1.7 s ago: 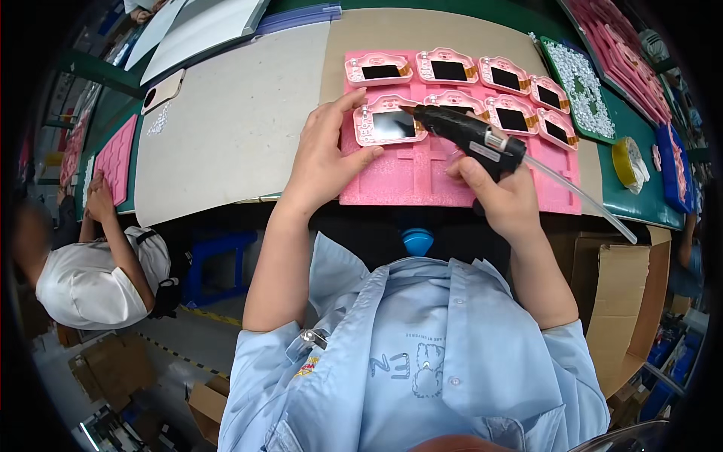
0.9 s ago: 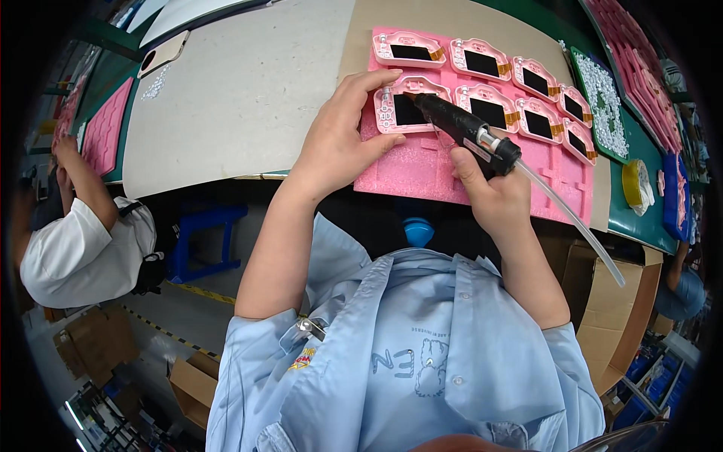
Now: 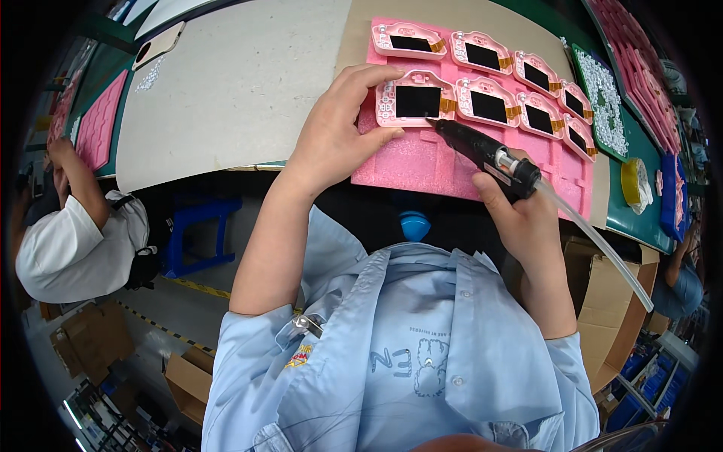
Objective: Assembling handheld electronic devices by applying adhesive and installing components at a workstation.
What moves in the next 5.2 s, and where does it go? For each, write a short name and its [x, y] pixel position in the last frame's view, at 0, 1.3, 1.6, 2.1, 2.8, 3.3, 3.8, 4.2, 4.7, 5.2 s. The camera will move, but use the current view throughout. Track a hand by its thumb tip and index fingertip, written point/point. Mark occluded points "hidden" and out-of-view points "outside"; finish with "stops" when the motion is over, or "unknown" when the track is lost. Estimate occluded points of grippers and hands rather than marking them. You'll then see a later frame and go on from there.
black hot glue gun: [490, 156] [531, 99] [519, 78] [467, 46] [468, 48] [482, 73] [483, 79] [482, 57] [551, 129] [531, 122]
pink device shell with screen: [409, 42] [409, 41] [411, 39] [409, 42] [410, 41] [412, 40] [414, 39] [415, 38] [430, 26] [430, 26]
left hand: [397, 130]/[400, 74] [390, 59]/[374, 10] [396, 63]/[393, 19] [395, 71]/[398, 25] [398, 72]/[404, 27] unknown
right hand: [476, 178]/[489, 166] [528, 119]/[513, 120] [514, 91]/[505, 100] [452, 59]/[459, 71] [453, 60]/[459, 70] [472, 90]/[480, 107] [469, 100]/[482, 105] [479, 75]/[480, 82] [543, 142]/[533, 147] [524, 137]/[518, 138]

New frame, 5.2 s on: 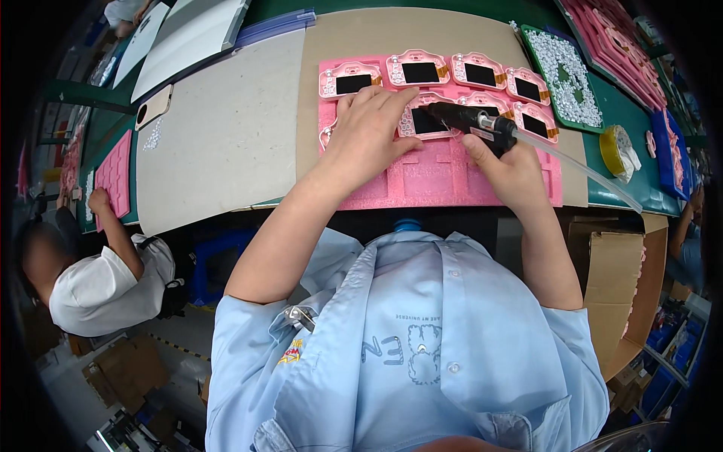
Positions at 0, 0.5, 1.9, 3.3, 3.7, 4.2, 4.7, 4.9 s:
black hot glue gun: [474, 122] [471, 123] [508, 98] [458, 70] [469, 86] [460, 82] [530, 83] [530, 84]
left hand: [412, 140]/[416, 94] [411, 143]/[415, 97] [414, 123]/[415, 77] [402, 87]/[406, 47] [399, 85]/[408, 47] [399, 86]/[409, 49] [422, 77]/[436, 44] [453, 79]/[466, 46]
right hand: [467, 139]/[468, 140] [462, 143]/[466, 138] [499, 112]/[494, 119] [447, 83]/[458, 98] [456, 102]/[478, 119] [446, 95]/[477, 110] [530, 91]/[522, 108] [527, 92]/[523, 112]

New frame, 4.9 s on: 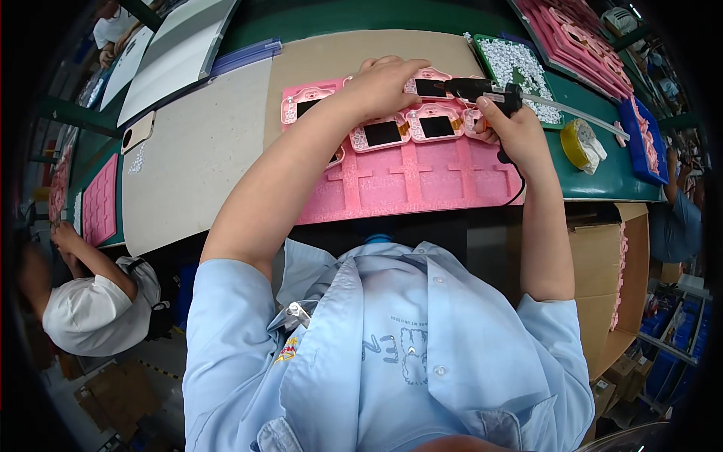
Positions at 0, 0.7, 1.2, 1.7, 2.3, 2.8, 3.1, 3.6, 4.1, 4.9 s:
black hot glue gun: [483, 92] [464, 85] [470, 91] [474, 101] [481, 88] [487, 127] [481, 123] [475, 123] [492, 143] [482, 135]
right hand: [480, 100]/[479, 120] [455, 93]/[465, 110] [466, 101]/[475, 116] [469, 117]/[488, 129] [476, 97]/[476, 115] [481, 139]/[482, 151] [473, 133]/[476, 147] [468, 138]/[475, 149] [485, 157]/[494, 168] [478, 148]/[491, 151]

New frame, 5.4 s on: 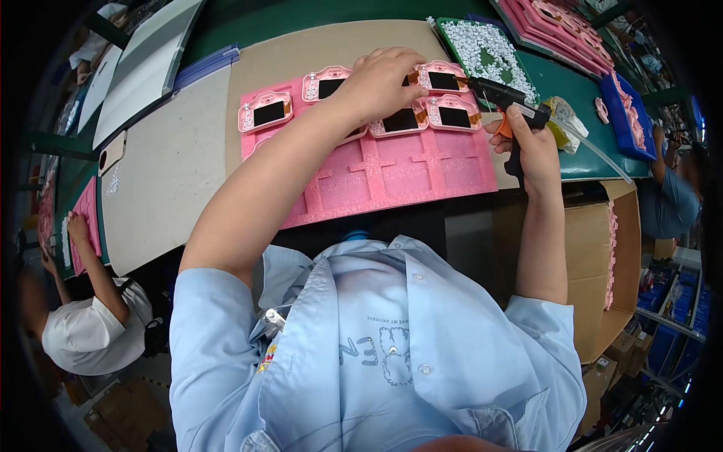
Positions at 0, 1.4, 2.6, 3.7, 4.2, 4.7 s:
black hot glue gun: [513, 103] [478, 91] [502, 97] [487, 120] [495, 135] [495, 145]
left hand: [420, 95]/[422, 60] [423, 90]/[434, 63] [426, 88]/[432, 61] [431, 132]/[442, 95] stops
right hand: [510, 110]/[495, 123] [473, 104]/[478, 120] [497, 103]/[489, 116] [477, 132]/[483, 145] [491, 147]/[494, 155] [488, 159]/[504, 177]

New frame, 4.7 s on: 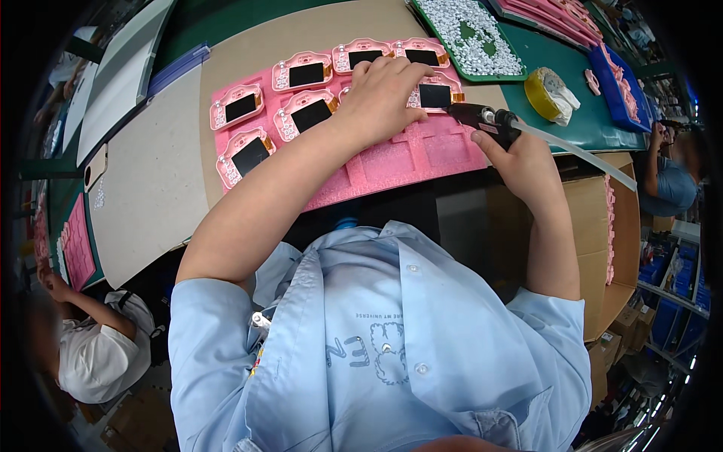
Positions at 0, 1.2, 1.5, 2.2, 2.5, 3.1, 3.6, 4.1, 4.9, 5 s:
black hot glue gun: [486, 119] [588, 90] [561, 82] [349, 209] stops
pink device shell with screen: [238, 107] [238, 107] [238, 107] [238, 107] [238, 106] [236, 106] [242, 102] [244, 106] [248, 86] [247, 87]
pink device shell with screen: [363, 55] [363, 55] [363, 55] [363, 55] [363, 65] [360, 63] [368, 63] [369, 62] [377, 61] [377, 64]
pink device shell with screen: [420, 54] [420, 54] [420, 54] [420, 54] [424, 59] [422, 53] [424, 61] [427, 58] [441, 56] [442, 60]
left hand: [418, 110]/[426, 74] [390, 135]/[400, 96] [349, 164]/[356, 124] [233, 185]/[217, 160] [219, 177]/[203, 153] [222, 175]/[206, 153] [230, 158]/[224, 141] [236, 166]/[234, 148] [220, 159]/[201, 134] [220, 153]/[204, 127]
right hand: [479, 133]/[499, 152] [582, 97]/[571, 99] [564, 89]/[569, 105] [474, 119]/[477, 112] [473, 119]/[466, 106] [469, 114]/[463, 93] [473, 123]/[464, 98] [476, 126]/[470, 97] [478, 139]/[484, 102] [479, 146]/[489, 110]

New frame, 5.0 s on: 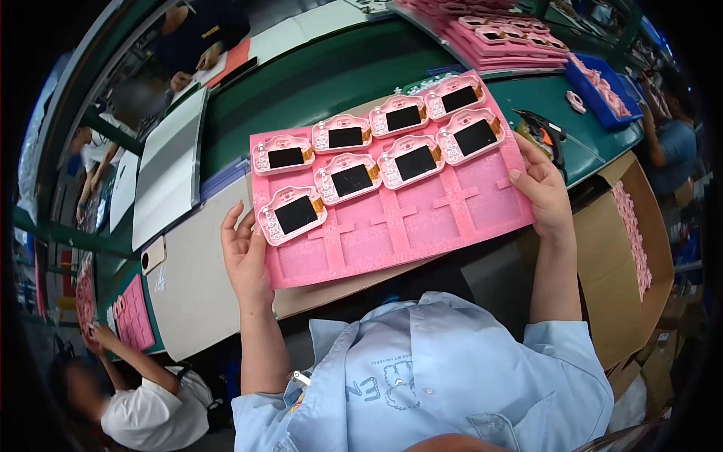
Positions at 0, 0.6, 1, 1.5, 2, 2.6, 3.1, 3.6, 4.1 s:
pink foam tray: [386, 185] [377, 191] [422, 112] [420, 113] [428, 118] [420, 138] stops
pink device shell with screen: [293, 215] [297, 186] [357, 97] [365, 98] [386, 107] [372, 134] stops
pink device shell with screen: [349, 179] [346, 169] [401, 91] [402, 90] [413, 97] [406, 114] stops
pink device shell with screen: [413, 162] [410, 160] [448, 89] [444, 90] [446, 97] [444, 107] stops
pink device shell with screen: [456, 97] [478, 89] hidden hidden hidden hidden hidden hidden hidden
pink device shell with screen: [472, 136] [479, 139] [499, 72] [486, 88] [479, 89] [477, 103] stops
left hand: [265, 224]/[246, 200] [272, 184]/[259, 161] [327, 110]/[322, 94] [340, 111]/[340, 102] [354, 130]/[359, 118] [304, 313]/[311, 310] [309, 332]/[314, 329] [305, 325]/[308, 321] [302, 322]/[302, 311]
right hand: [516, 174]/[514, 136] [518, 181]/[524, 140] [532, 101]/[536, 81] [526, 117]/[537, 113] [521, 127]/[522, 120] [358, 297]/[353, 287] [319, 308]/[315, 302] [317, 313]/[313, 308] [308, 323]/[305, 314]

